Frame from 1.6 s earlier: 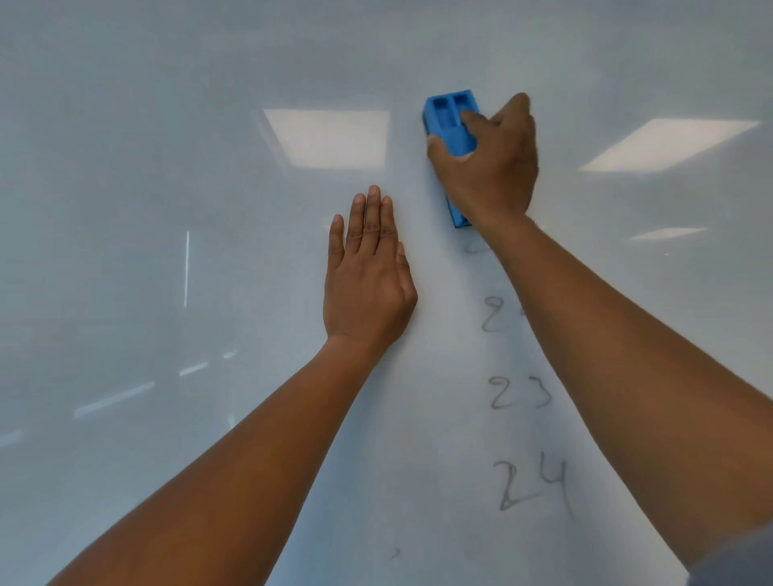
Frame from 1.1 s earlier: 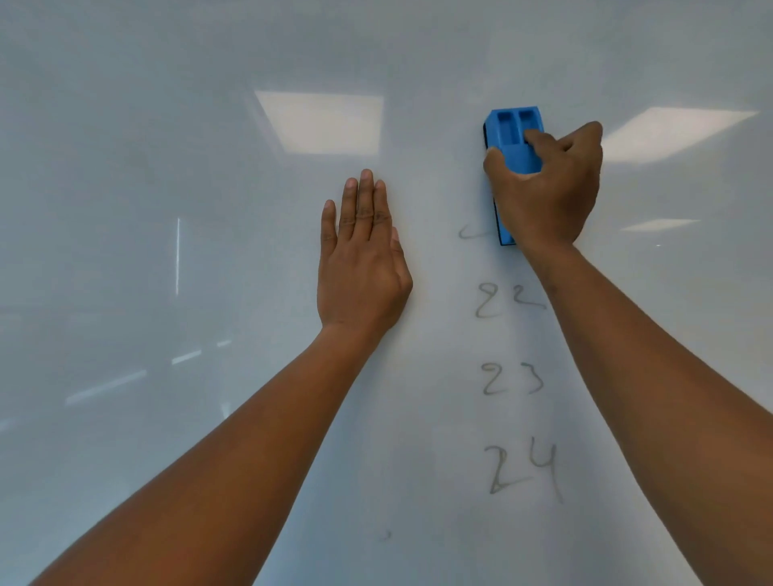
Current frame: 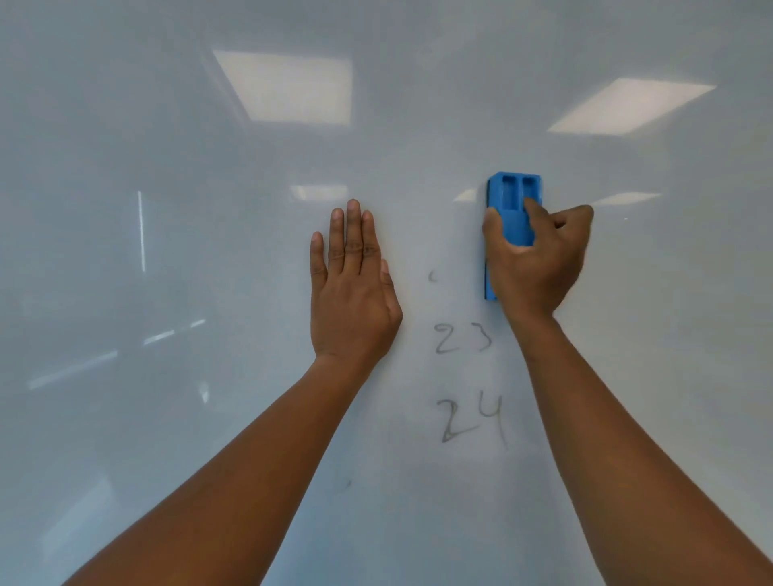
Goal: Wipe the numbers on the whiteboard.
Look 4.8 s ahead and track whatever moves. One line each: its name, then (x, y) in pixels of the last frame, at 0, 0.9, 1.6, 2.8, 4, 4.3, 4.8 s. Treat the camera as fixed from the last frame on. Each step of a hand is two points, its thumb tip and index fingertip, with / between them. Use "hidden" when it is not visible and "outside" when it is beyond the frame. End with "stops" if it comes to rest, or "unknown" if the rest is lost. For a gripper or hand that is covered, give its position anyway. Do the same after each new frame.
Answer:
blue whiteboard eraser: (513, 236) (465, 353) (499, 367) (504, 448) (382, 498) (381, 426) (523, 396)
left hand: (376, 261)/(356, 212) (372, 263)/(354, 214) (371, 269)/(354, 222) (367, 318)/(355, 270) (272, 394)/(268, 346) (266, 401)/(261, 353) (266, 402)/(258, 354)
right hand: (491, 211)/(522, 203) (443, 347)/(467, 325) (474, 359)/(504, 340) (479, 438)/(510, 420) (372, 512)/(381, 476) (360, 437)/(379, 406) (504, 389)/(528, 378)

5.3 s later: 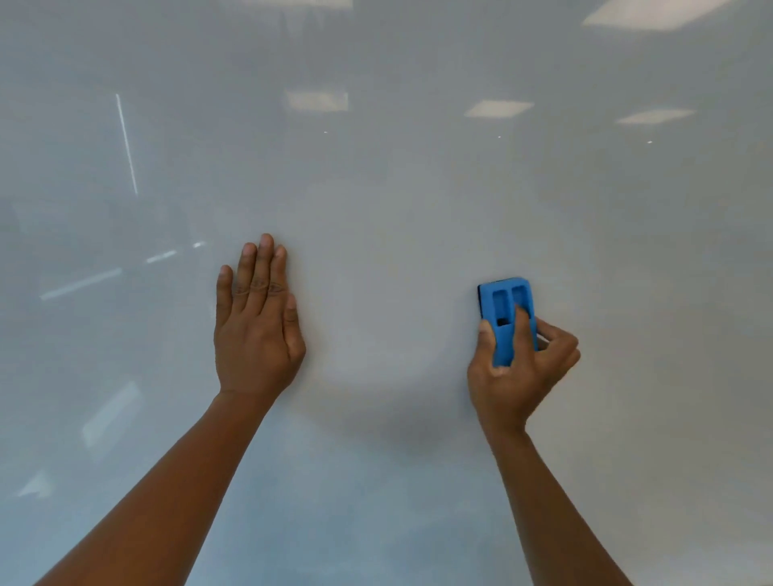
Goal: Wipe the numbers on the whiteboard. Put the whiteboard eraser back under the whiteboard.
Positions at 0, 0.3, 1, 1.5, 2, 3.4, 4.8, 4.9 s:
blue whiteboard eraser: (508, 329) (432, 235) (270, 113) outside (28, 226) outside outside outside
left hand: (278, 292)/(266, 246) (282, 293)/(267, 247) (179, 239)/(163, 186) (60, 243)/(38, 190) outside outside/(203, 575) outside outside
right hand: (486, 324)/(516, 307) (407, 232)/(436, 211) (244, 125)/(272, 88) outside (25, 249)/(30, 205) outside outside outside

